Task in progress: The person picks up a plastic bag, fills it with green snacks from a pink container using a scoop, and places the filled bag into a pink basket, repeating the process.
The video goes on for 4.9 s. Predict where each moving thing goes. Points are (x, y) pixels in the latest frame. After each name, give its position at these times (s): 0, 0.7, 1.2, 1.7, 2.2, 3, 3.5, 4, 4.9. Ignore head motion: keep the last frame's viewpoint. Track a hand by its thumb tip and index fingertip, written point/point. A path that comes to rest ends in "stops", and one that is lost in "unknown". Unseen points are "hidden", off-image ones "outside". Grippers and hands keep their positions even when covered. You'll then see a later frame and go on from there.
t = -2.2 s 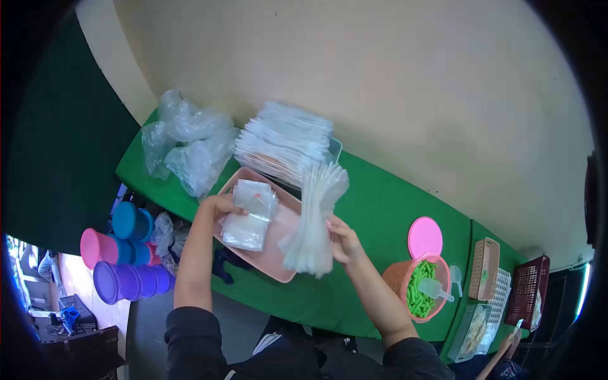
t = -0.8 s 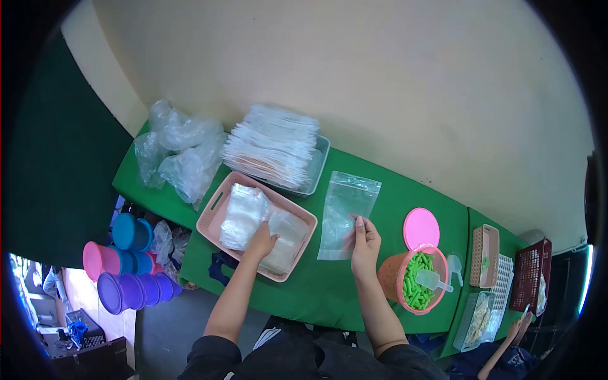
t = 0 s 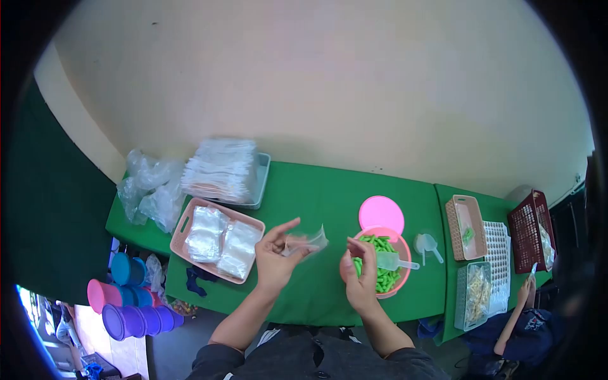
clear zip bag: (304, 244) (384, 294) (399, 295) (369, 291) (359, 297) (346, 285) (348, 287) (356, 288) (360, 295)
clear plastic scoop: (393, 261) (393, 261) (393, 261) (389, 260) (384, 236) (386, 242) (394, 250) (387, 252) (378, 248)
left hand: (312, 247)/(299, 220) (390, 300)/(405, 281) (414, 296)/(391, 277) (382, 288)/(352, 275) (372, 293)/(356, 278) (358, 278)/(344, 268) (363, 278)/(349, 268) (368, 282)/(357, 271) (377, 294)/(364, 274)
right hand: (343, 258)/(347, 242) (405, 301)/(407, 301) (403, 277)/(401, 255) (404, 267)/(412, 249) (397, 249)/(397, 249) (400, 252)/(399, 248) (405, 251)/(407, 252) (402, 254)/(401, 254) (393, 249)/(391, 249)

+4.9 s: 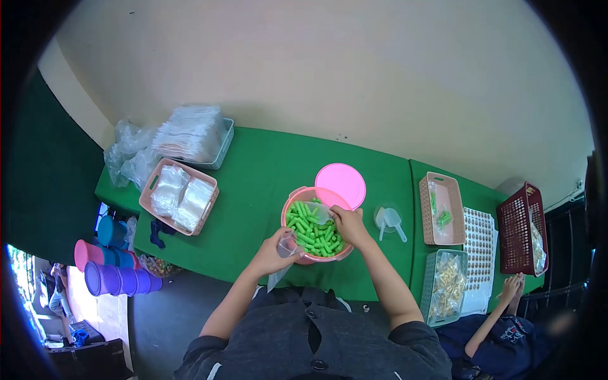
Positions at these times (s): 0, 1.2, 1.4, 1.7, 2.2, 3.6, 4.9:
clear zip bag: (284, 255) (254, 234) (256, 231) (273, 229) (301, 229) (253, 232) hidden
clear plastic scoop: (322, 213) (320, 223) (320, 226) (322, 225) (332, 216) (335, 212) (325, 224)
left hand: (302, 256)/(293, 233) (271, 241)/(258, 214) (278, 240)/(276, 211) (296, 243)/(304, 213) (316, 240)/(309, 208) (266, 230)/(250, 214) unknown
right hand: (332, 213)/(331, 214) (334, 219)/(333, 219) (337, 219)/(335, 219) (339, 219)/(340, 214) (351, 212)/(349, 196) (345, 206)/(343, 203) (337, 221)/(335, 219)

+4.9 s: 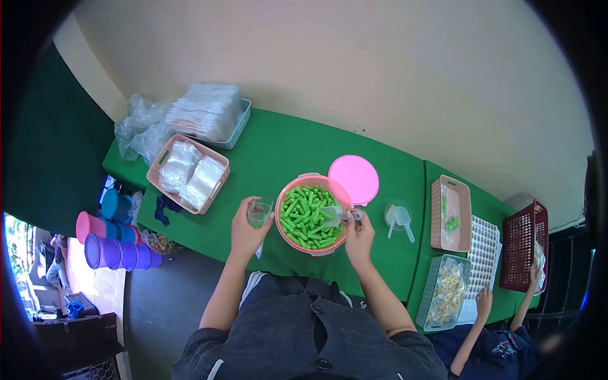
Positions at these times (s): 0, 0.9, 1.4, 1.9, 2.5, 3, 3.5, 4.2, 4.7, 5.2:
clear zip bag: hidden (265, 217) (262, 219) (271, 221) (283, 223) (286, 231) (286, 233) (268, 217) (271, 223) (270, 224)
clear plastic scoop: (337, 216) (334, 211) (328, 216) (323, 215) (333, 208) (300, 223) (305, 219) (333, 202) (324, 212) (321, 221)
right hand: (350, 213)/(348, 211) (356, 208)/(353, 206) (345, 211)/(343, 209) (331, 217)/(336, 218) (350, 206)/(351, 207) (312, 216)/(309, 199) (313, 221)/(314, 206) (349, 192)/(347, 191) (338, 202)/(337, 201) (333, 224)/(338, 224)

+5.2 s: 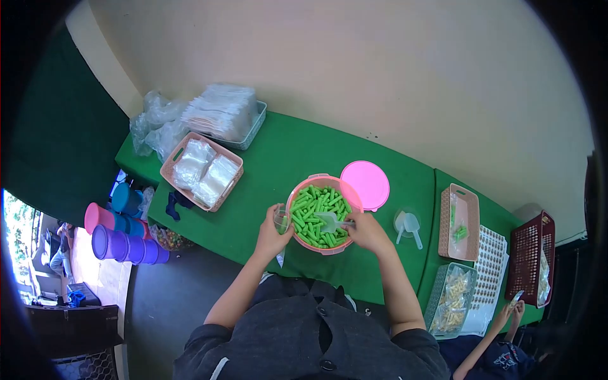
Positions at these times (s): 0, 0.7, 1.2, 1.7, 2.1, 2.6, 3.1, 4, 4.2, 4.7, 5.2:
clear zip bag: (281, 223) (283, 230) (279, 227) (291, 217) (302, 217) (314, 217) (317, 215) (302, 219) (303, 218) (272, 224) (311, 245)
clear plastic scoop: (332, 222) (326, 224) (333, 211) (337, 222) (336, 218) (340, 213) (342, 207) (344, 211) (348, 209) (333, 221) (335, 221)
left hand: (293, 225)/(281, 206) (293, 228)/(282, 211) (292, 228)/(278, 210) (302, 228)/(306, 198) (310, 231)/(325, 207) (322, 233)/(327, 201) (322, 231)/(323, 196) (320, 232)/(319, 196) (320, 228)/(312, 193) (279, 206)/(285, 179) (318, 243)/(324, 218)
right hand: (344, 226)/(348, 226) (327, 224)/(335, 228) (337, 214)/(341, 217) (353, 219)/(359, 223) (352, 214)/(359, 216) (356, 207)/(364, 207) (361, 206)/(366, 207) (360, 209)/(368, 210) (363, 206)/(365, 212) (343, 224)/(348, 214) (334, 234)/(338, 232)

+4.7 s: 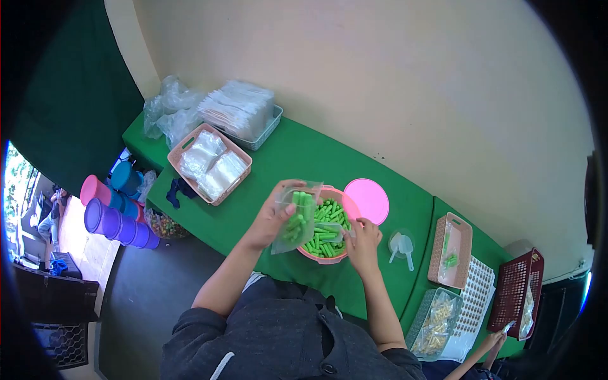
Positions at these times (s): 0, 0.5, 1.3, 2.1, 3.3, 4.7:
clear zip bag: (295, 218) (319, 246) (328, 253) (444, 243) (451, 250) (451, 250)
left hand: (294, 206)/(300, 182) (324, 247)/(331, 225) (329, 244)/(330, 241) (269, 200)/(272, 194) (209, 177)/(204, 173) (307, 237)/(296, 232)
right hand: (344, 235)/(350, 227) (338, 242)/(342, 240) (337, 248)/(337, 245) (453, 257)/(451, 255) (365, 183)/(362, 176) (336, 246)/(332, 248)

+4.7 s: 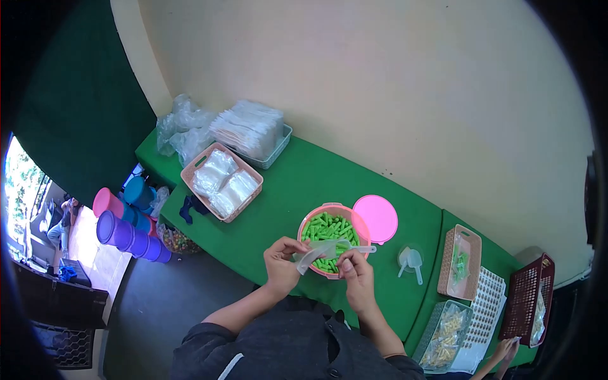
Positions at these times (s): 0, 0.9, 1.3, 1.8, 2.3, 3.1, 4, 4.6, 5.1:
clear zip bag: (318, 253) (317, 256) (323, 259) (321, 270) (300, 267) (262, 255) (289, 256) stops
clear plastic scoop: (348, 249) (348, 249) (348, 249) (348, 249) (348, 249) (340, 245) (346, 233) (332, 238) (326, 243)
left hand: (314, 253)/(304, 248) (330, 264)/(327, 247) (333, 260)/(327, 243) (339, 283)/(334, 261) (323, 275)/(305, 255) (285, 258)/(264, 238) (308, 254)/(292, 239) (307, 259)/(294, 242) (307, 260)/(295, 243)
right hand: (342, 261)/(339, 263) (327, 269)/(335, 272) (336, 264)/(345, 265) (334, 275)/(342, 272) (340, 256)/(348, 227) (346, 244)/(353, 234) (350, 237)/(357, 237) (336, 240)/(345, 245) (332, 240)/(341, 245)

